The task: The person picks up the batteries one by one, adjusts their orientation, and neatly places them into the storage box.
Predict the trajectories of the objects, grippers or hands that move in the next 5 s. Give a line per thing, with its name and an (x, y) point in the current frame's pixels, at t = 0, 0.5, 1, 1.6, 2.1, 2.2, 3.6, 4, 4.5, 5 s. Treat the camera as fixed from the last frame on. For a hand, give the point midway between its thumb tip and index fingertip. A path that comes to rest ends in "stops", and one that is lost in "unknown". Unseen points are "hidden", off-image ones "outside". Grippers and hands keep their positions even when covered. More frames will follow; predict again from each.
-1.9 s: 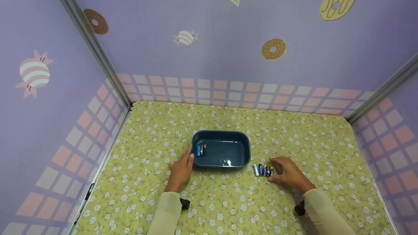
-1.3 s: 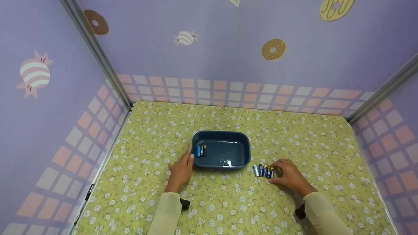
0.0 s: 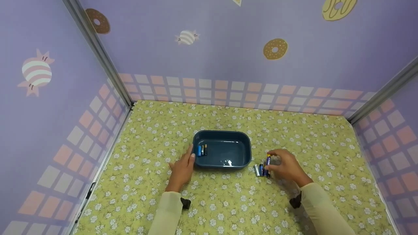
dark blue battery with yellow tip: (268, 160) (257, 152) (246, 147) (232, 140) (220, 139) (218, 140) (209, 148) stops
right hand: (264, 157) (252, 149) (241, 145) (227, 138) (216, 138) (214, 138) (204, 147) stops

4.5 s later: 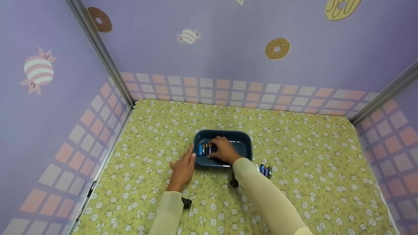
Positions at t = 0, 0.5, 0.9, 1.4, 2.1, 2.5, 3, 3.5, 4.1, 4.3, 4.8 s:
right hand: (205, 148) (205, 148) (209, 143) (228, 131) (260, 141) (264, 154) (265, 165) (264, 169) stops

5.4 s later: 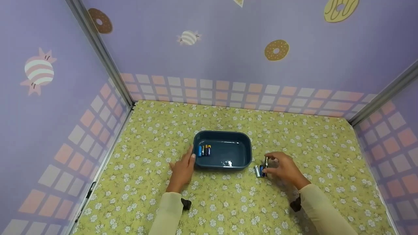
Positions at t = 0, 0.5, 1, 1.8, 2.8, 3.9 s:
black and gold battery: (266, 163) (260, 157) (250, 150) (231, 141) (218, 143) (212, 148)
right hand: (261, 160) (255, 155) (245, 148) (225, 139) (213, 142) (208, 147)

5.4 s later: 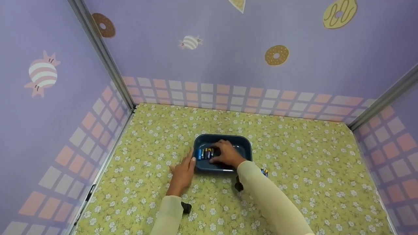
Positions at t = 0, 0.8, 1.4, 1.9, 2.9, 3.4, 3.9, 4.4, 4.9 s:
dark blue battery with yellow tip: (266, 173) (266, 173) (266, 173) (266, 173) (267, 174) (266, 167) (258, 159) (246, 151) (233, 146)
right hand: (209, 150) (249, 136) (261, 152) (262, 167) (262, 172) (261, 164) (253, 155) (240, 148) (229, 143)

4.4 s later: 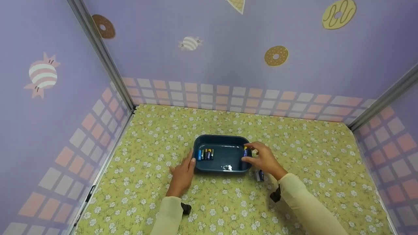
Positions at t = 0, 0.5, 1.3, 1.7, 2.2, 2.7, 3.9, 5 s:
dark blue battery with yellow tip: (246, 151) (233, 146) (217, 147) (216, 149) (216, 151) stops
right hand: (240, 149) (229, 144) (213, 145) (212, 148) (211, 150) (211, 152) (219, 145) (259, 156)

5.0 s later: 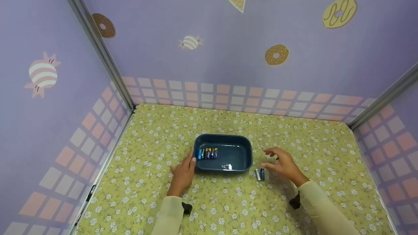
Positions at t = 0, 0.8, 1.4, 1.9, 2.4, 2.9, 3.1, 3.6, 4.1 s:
blue and black battery: (263, 174) (263, 174) (262, 174) (262, 175) (263, 174) (264, 173) (265, 171) (264, 165) (257, 157)
right hand: (260, 155) (259, 169) (258, 172) (258, 173) (258, 173) (260, 172) (261, 170) (259, 162) (252, 155)

